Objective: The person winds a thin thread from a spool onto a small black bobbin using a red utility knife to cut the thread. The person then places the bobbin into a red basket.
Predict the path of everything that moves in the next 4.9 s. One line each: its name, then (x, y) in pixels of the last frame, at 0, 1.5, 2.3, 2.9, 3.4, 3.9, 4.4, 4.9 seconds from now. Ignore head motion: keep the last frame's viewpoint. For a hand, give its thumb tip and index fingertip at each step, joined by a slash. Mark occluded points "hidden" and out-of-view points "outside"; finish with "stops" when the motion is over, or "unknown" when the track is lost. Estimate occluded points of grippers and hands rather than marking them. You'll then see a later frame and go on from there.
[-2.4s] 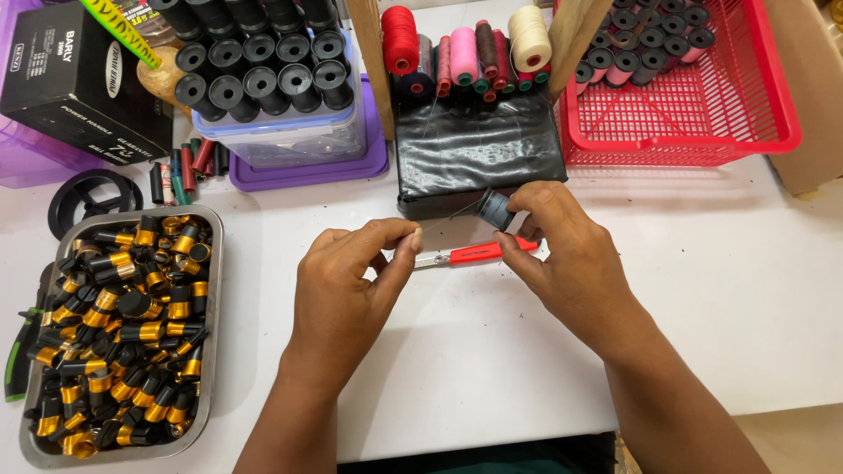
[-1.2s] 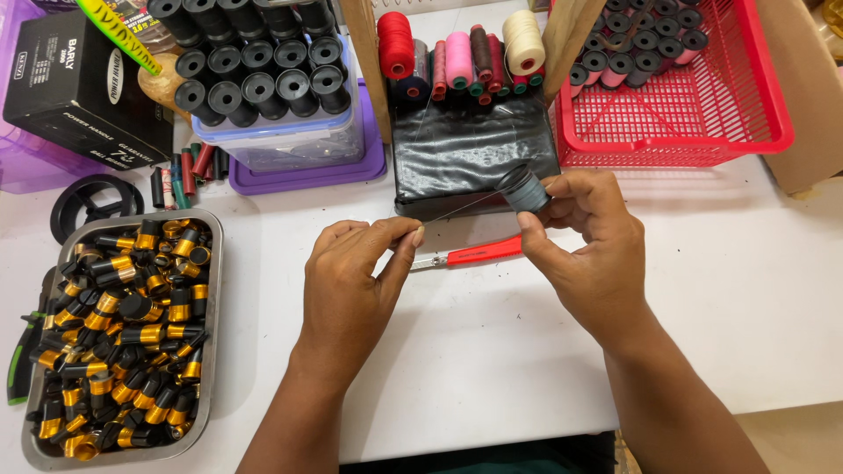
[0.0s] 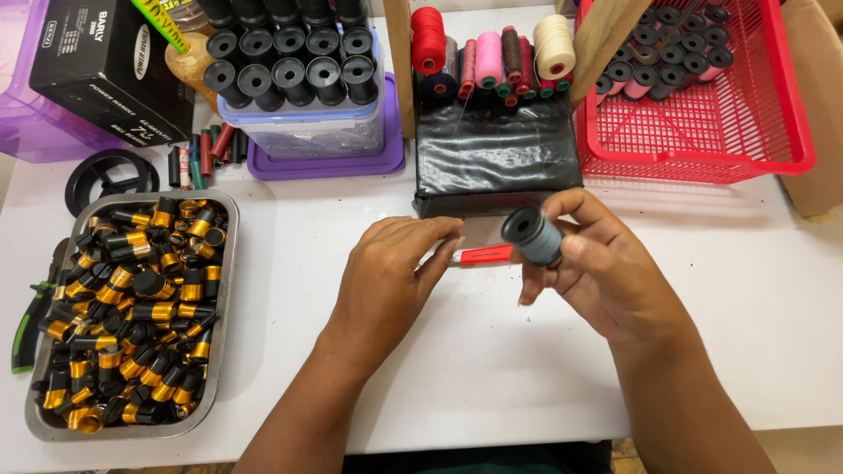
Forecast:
small black bobbin with blue-grey thread: (533, 236) (510, 237) (566, 182) (562, 188) (551, 196) (552, 193) (554, 195) (545, 204)
left hand: (452, 240)/(458, 231) (364, 206)/(367, 186) (398, 222)/(398, 212) (407, 223)/(407, 216) (417, 228)/(421, 223) (426, 229)/(428, 222) stops
right hand: (567, 245)/(549, 223) (519, 264)/(516, 244) (557, 209)/(586, 190) (570, 213)/(594, 196) (581, 213)/(574, 192) (582, 209)/(576, 184) (581, 210)/(568, 191) (577, 209)/(547, 205)

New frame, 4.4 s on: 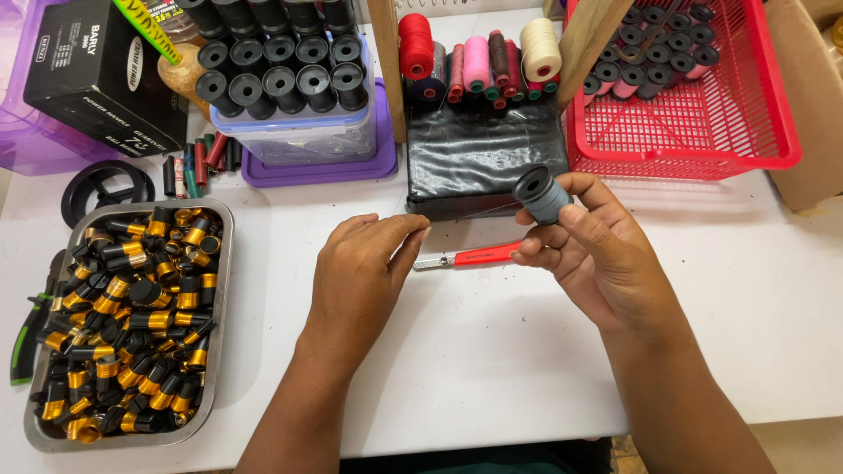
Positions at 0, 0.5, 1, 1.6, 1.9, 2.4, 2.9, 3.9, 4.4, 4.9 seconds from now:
small black bobbin with blue-grey thread: (543, 196) (533, 205) (502, 261) (483, 228) (492, 218) (529, 200) (537, 194) (525, 219) (498, 269) (481, 402)
left hand: (419, 232)/(421, 228) (421, 234)/(423, 225) (420, 234)/(424, 225) (415, 236)/(419, 226) (423, 239)/(428, 238) (417, 234)/(421, 230) (420, 244)/(421, 243) (429, 243)/(431, 239) (431, 243)/(433, 237) (389, 216)/(391, 204)
right hand: (569, 210)/(557, 192) (565, 209)/(536, 206) (531, 262)/(508, 254) (486, 256)/(496, 229) (492, 245)/(510, 220) (525, 220)/(548, 203) (527, 221)/(562, 197) (552, 226)/(532, 220) (529, 271)/(506, 257) (507, 407)/(483, 379)

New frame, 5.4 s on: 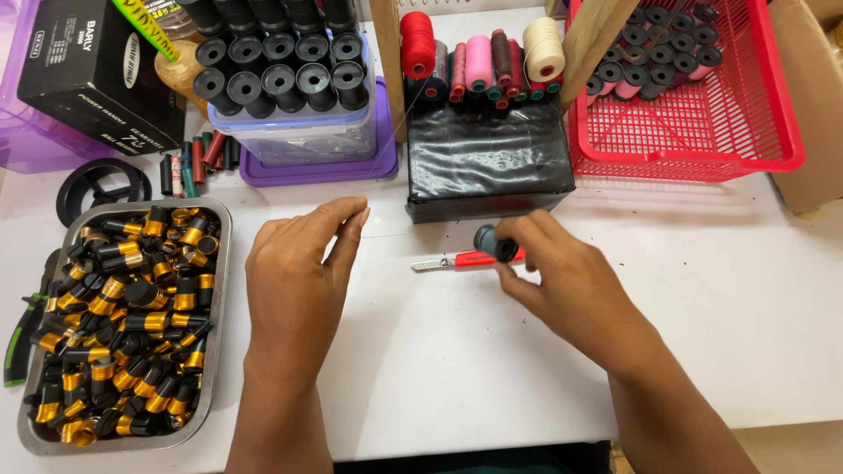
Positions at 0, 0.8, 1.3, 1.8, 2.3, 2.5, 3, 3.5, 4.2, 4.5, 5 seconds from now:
small black bobbin with blue-grey thread: (495, 242) (536, 195) (551, 194) (533, 231) (522, 249) (558, 142) (586, 78) (645, 43) (685, 9) (706, 7) (686, 65)
left hand: (360, 218)/(360, 208) (384, 233)/(384, 226) (400, 239)/(402, 230) (423, 237)/(427, 227) (416, 119)/(430, 118) (430, 90)/(439, 89) (462, 135)/(465, 122) (480, 152)/(486, 137) (495, 150)/(497, 144) (500, 148)/(502, 145) (488, 130)/(490, 131)
right hand: (501, 270)/(495, 246) (533, 225)/(558, 199) (557, 220)/(578, 201) (563, 243)/(539, 227) (555, 274)/(534, 242) (583, 176)/(575, 143) (593, 125)/(605, 86) (650, 93)/(686, 42) (704, 47)/outside (773, 17)/outside (788, 59)/(697, 55)

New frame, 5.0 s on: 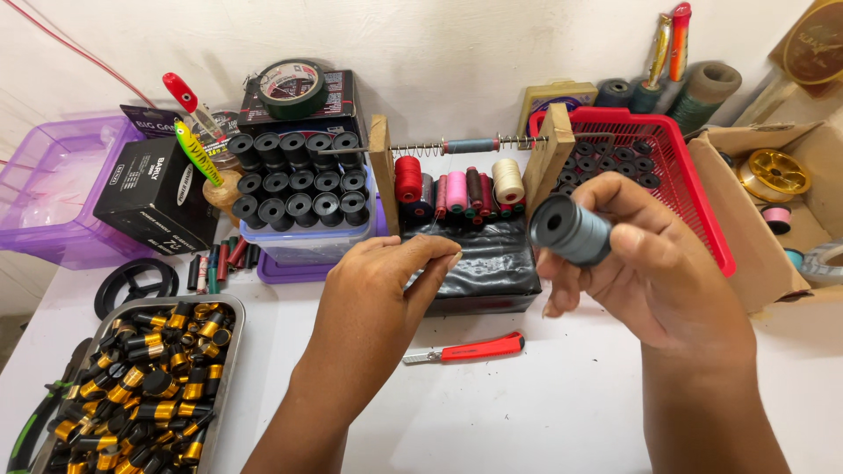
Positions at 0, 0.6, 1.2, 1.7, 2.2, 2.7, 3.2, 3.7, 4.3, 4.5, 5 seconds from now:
small black bobbin with blue-grey thread: (570, 230) (506, 266) (524, 233) (545, 219) (562, 206) (581, 192) (570, 215) (547, 285) (517, 324) (518, 251) (564, 194)
left hand: (451, 260)/(453, 260) (426, 254)/(429, 250) (460, 271)/(463, 268) (472, 273)/(475, 268) (491, 279)/(493, 274) (494, 280)/(497, 276) (493, 281)/(498, 277) (482, 277)/(490, 263) (393, 228)/(417, 219) (411, 261)/(421, 244) (445, 296)/(450, 289)
right hand: (620, 237)/(582, 221) (523, 303)/(522, 270) (539, 269)/(542, 235) (550, 256)/(570, 217) (574, 240)/(589, 197) (577, 227)/(618, 184) (596, 230)/(593, 203) (588, 292)/(552, 262) (534, 352)/(524, 320) (527, 284)/(529, 254) (565, 229)/(591, 192)

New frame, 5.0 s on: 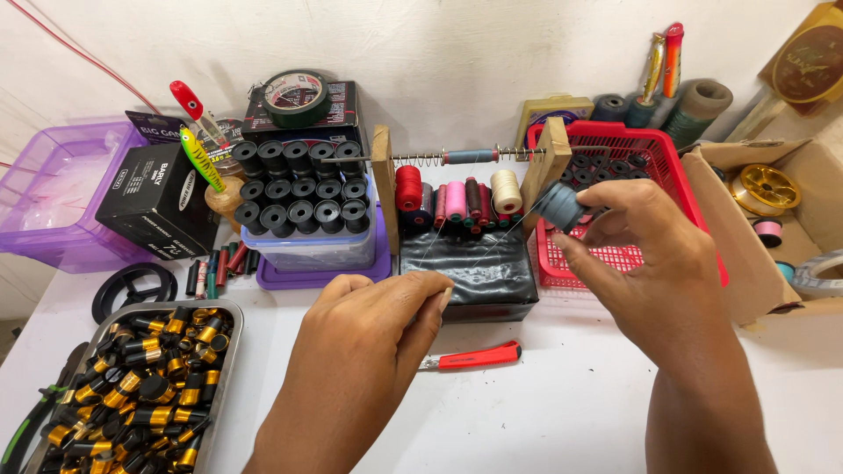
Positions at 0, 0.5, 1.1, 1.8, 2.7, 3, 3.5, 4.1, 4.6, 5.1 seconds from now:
small black bobbin with blue-grey thread: (558, 205) (583, 208) (589, 210) (615, 200) (612, 189) (615, 191) (611, 188) (618, 184) (602, 189) (590, 194)
left hand: (442, 302)/(448, 296) (449, 302)/(449, 312) (454, 309)/(451, 332) (457, 311)/(454, 334) (462, 311)/(459, 336) (474, 314)/(470, 331) (448, 313)/(450, 342) (433, 315)/(441, 342) (455, 318)/(455, 350) (460, 318)/(461, 344)
right hand: (560, 239)/(584, 204) (588, 237)/(598, 182) (587, 236)/(592, 197) (599, 216)/(624, 183) (596, 213)/(619, 164) (602, 210)/(621, 168) (640, 190)/(622, 166) (621, 207)/(658, 169) (613, 213)/(615, 168) (618, 195)/(600, 176)

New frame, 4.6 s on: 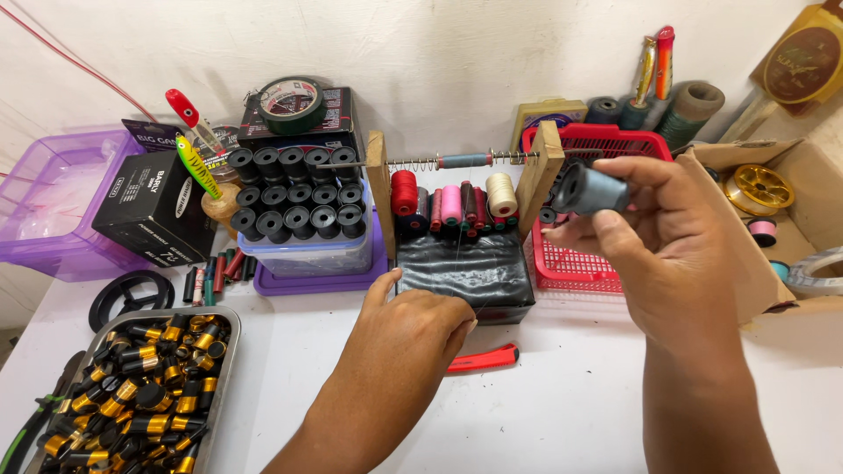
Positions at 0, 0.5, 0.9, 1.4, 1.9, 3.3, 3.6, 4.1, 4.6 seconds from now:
small black bobbin with blue-grey thread: (591, 191) (579, 196) (589, 195) (579, 192) (583, 192) (580, 185) (577, 184) (583, 187) (570, 188)
left hand: (449, 321)/(449, 353) (454, 321)/(456, 347) (451, 325)/(456, 350) (451, 319)/(453, 346) (475, 323)/(472, 328) (475, 314)/(474, 322) (474, 311)/(472, 318) (477, 321)/(479, 324) (458, 296)/(453, 303)
right hand: (603, 214)/(604, 170) (607, 196)/(589, 179) (570, 215)/(598, 177) (591, 208)/(585, 175) (570, 214)/(588, 170) (598, 199)/(592, 166) (604, 193)/(591, 164) (576, 200)/(593, 170) (602, 183)/(587, 172)

